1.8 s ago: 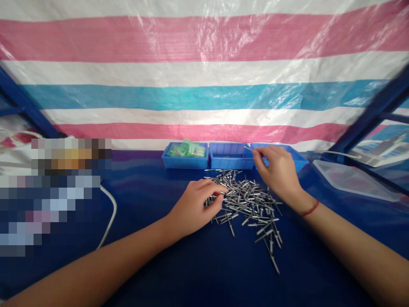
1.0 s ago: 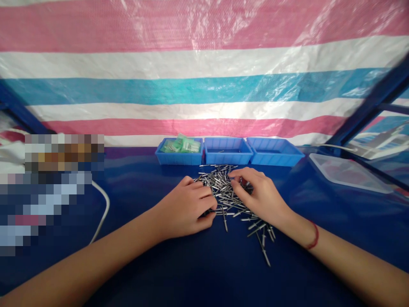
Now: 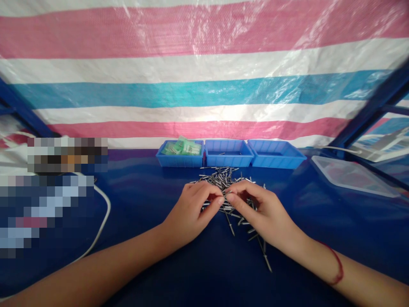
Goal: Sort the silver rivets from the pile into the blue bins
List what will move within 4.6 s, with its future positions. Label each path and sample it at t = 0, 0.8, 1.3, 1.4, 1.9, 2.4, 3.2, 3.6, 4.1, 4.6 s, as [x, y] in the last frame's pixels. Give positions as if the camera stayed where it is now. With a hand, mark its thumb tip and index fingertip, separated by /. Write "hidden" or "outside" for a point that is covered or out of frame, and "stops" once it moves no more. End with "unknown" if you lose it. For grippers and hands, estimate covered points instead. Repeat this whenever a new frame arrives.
silver rivet: [224, 195] [220, 197] [225, 192] [231, 178] hidden hidden hidden hidden hidden hidden
left hand: [221, 198]/[221, 201] [216, 197]/[215, 202] [221, 201]/[217, 195] [219, 200]/[220, 188] [214, 200]/[221, 191] [208, 201]/[215, 190] [207, 191]/[214, 186] [210, 191]/[214, 188] [218, 193]/[218, 191] [219, 194]/[217, 195]
right hand: [229, 197]/[227, 199] [228, 199]/[221, 200] [231, 193]/[227, 198] [237, 183]/[236, 186] [236, 157]/[238, 156] [226, 189]/[225, 193] [226, 189]/[224, 191] [225, 196]/[222, 199] [223, 195]/[221, 193] [225, 198]/[223, 201]

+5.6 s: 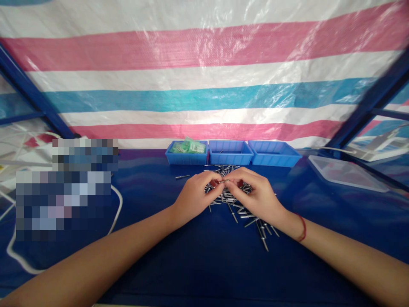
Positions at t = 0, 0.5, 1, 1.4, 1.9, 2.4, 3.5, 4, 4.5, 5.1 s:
silver rivet: [224, 181] [223, 178] [249, 147] hidden hidden hidden hidden hidden hidden hidden
silver rivet: hidden hidden hidden hidden hidden [219, 183] [222, 182] [223, 180] [247, 145] hidden
left hand: [222, 185]/[223, 184] [222, 183]/[219, 180] [223, 183]/[224, 178] [211, 183]/[215, 183] [214, 186]/[217, 185] [214, 182]/[215, 183] [221, 185]/[221, 183] [220, 182]/[219, 182] [222, 184]/[222, 173] [188, 169]/[195, 167]
right hand: [228, 184]/[224, 183] [227, 182]/[222, 184] [252, 151]/[254, 157] [234, 180]/[232, 183] [228, 188]/[228, 192] [228, 188]/[226, 191] [229, 184]/[223, 184] [227, 186]/[222, 187] [248, 151]/[248, 154] [242, 167]/[240, 171]

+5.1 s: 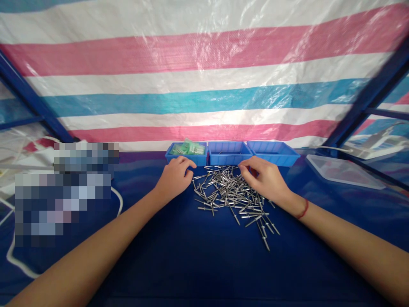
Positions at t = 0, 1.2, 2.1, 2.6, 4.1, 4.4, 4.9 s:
silver rivet: hidden [199, 178] [224, 181] [222, 181] [225, 176] [247, 146] hidden
left hand: [188, 171]/[195, 168] [191, 181]/[194, 182] [223, 186]/[223, 189] [225, 188]/[223, 192] [220, 185]/[219, 175] [219, 188]/[222, 176] [203, 183]/[212, 185]
right hand: [242, 168]/[240, 171] [238, 177]/[234, 180] [226, 185]/[223, 187] [226, 185]/[223, 183] [232, 178]/[232, 179] [251, 150]/[251, 151] [243, 165]/[240, 164]

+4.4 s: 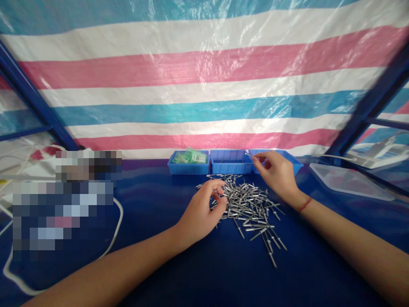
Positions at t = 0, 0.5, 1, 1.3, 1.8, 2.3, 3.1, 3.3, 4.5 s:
silver rivet: hidden hidden hidden [209, 191] [226, 193] [227, 195] [227, 193] [227, 193] hidden
left hand: [222, 198]/[225, 186] [205, 193]/[214, 194] [207, 197]/[205, 196] [207, 194]/[207, 197] [226, 199]/[226, 200] [228, 200]/[229, 205] [224, 197]/[225, 196] [224, 196]/[224, 196] [225, 205]/[230, 202]
right hand: [254, 159]/[254, 160] [246, 174]/[242, 173] [242, 185]/[235, 185] [240, 189]/[233, 189] [231, 196]/[228, 197] [231, 197]/[229, 198] [231, 196]/[225, 197] [229, 198]/[224, 201] [250, 167]/[249, 163]

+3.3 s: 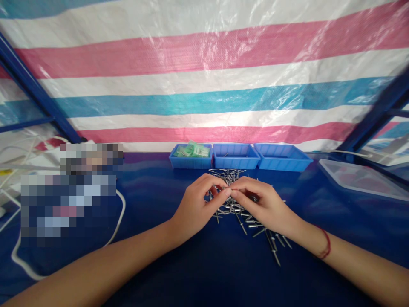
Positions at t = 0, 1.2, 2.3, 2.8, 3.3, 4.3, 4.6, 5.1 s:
left hand: [227, 191]/[227, 192] [228, 201]/[233, 198] [222, 194]/[223, 196] [224, 189]/[227, 189] [230, 197]/[231, 196] [231, 197]/[231, 200] [228, 194]/[228, 196] [228, 194]/[226, 194]
right hand: [233, 194]/[227, 196] [255, 162]/[254, 157] [240, 190]/[232, 188] [237, 198]/[232, 194] [236, 191]/[232, 192] [234, 195]/[229, 194] [235, 193]/[231, 191] [232, 196]/[229, 196]

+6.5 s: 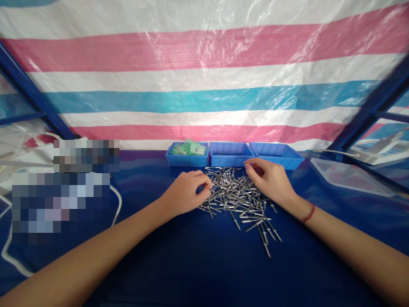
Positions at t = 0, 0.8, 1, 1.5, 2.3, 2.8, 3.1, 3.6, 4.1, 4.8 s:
silver rivet: hidden hidden hidden [225, 188] [225, 188] [225, 190] [225, 186] [228, 180] [247, 153] hidden
left hand: [205, 188]/[210, 192] [214, 197]/[213, 201] [214, 194]/[213, 198] [223, 192]/[223, 193] [224, 193]/[225, 197] [226, 193]/[224, 198] [221, 188]/[222, 190] [222, 189]/[219, 188] [222, 197]/[227, 199] [223, 198]/[223, 201]
right hand: [248, 166]/[244, 167] [238, 179]/[233, 182] [238, 180]/[234, 183] [229, 192]/[224, 190] [228, 190]/[224, 188] [230, 192]/[226, 191] [230, 189]/[225, 189] [233, 181]/[228, 185] [250, 158]/[249, 157] [239, 174]/[235, 174]

